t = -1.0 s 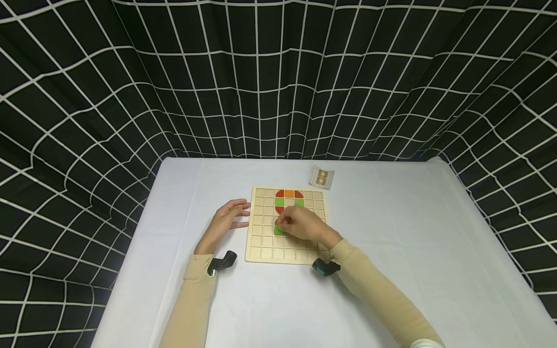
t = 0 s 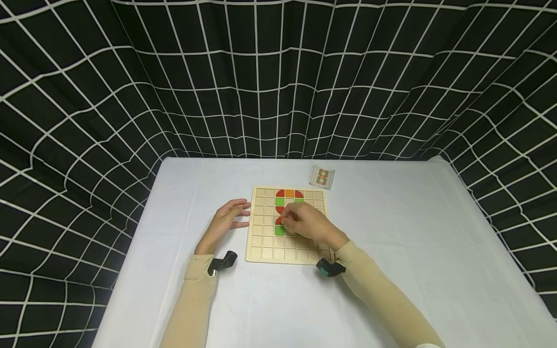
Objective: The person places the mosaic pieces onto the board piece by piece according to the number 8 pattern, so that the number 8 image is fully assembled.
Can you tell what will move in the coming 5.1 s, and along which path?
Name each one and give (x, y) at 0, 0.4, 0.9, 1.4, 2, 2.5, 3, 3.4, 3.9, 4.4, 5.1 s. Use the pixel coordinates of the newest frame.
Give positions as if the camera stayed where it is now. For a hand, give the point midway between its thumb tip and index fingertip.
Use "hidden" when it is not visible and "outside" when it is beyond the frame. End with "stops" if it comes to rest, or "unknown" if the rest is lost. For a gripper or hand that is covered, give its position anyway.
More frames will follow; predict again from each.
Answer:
red quarter-circle mosaic tile: hidden (339, 242) (339, 242) (339, 242) (338, 242) (338, 241) (337, 233) (331, 225) (310, 233) (303, 240) (300, 242)
right hand: (287, 221) (304, 209) (333, 209) (344, 225) (344, 241) (343, 243) (344, 234) (337, 224) (320, 230) (312, 238) (308, 241)

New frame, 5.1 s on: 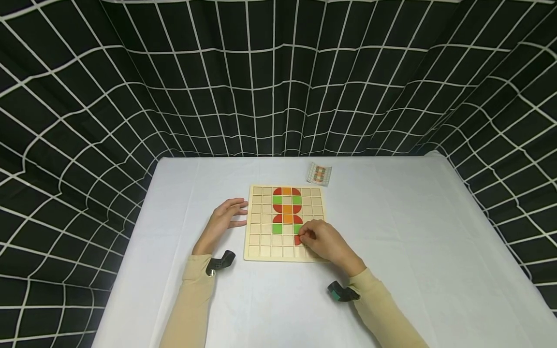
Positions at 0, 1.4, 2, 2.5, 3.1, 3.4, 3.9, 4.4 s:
orange square mosaic tile: (342, 248) (342, 248) (343, 249) (346, 248) (344, 216) (330, 208) (305, 211) (290, 224)
right hand: (306, 239) (354, 234) (351, 246) (351, 249) (351, 215) (337, 208) (313, 212) (299, 223)

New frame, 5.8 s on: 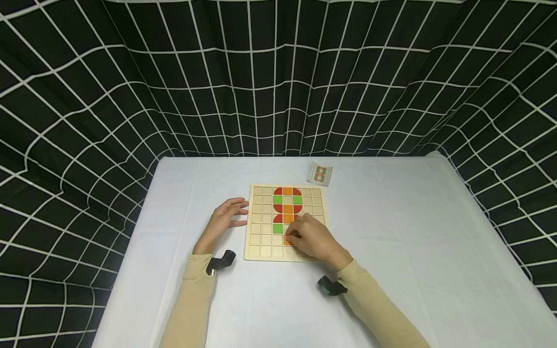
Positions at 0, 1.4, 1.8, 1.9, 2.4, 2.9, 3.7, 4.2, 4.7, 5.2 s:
red quarter-circle mosaic tile: (337, 254) (337, 254) (337, 254) (337, 254) (337, 254) (337, 254) (339, 253) (343, 250) (343, 241) (331, 232)
right hand: (292, 239) (327, 214) (343, 217) (347, 221) (347, 236) (343, 248) (344, 258) (347, 253) (346, 242) (337, 234)

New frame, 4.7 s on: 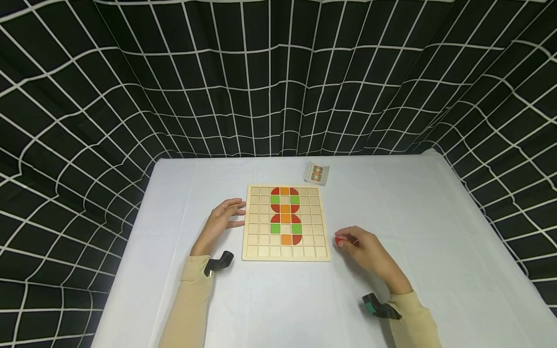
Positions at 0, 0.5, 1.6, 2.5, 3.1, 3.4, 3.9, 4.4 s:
red quarter-circle mosaic tile: (339, 240) (327, 231) (298, 221) (280, 229) (276, 239) stops
right hand: (343, 241) (333, 233) (307, 221) (287, 230) (280, 237) (280, 238) (279, 234) (284, 231)

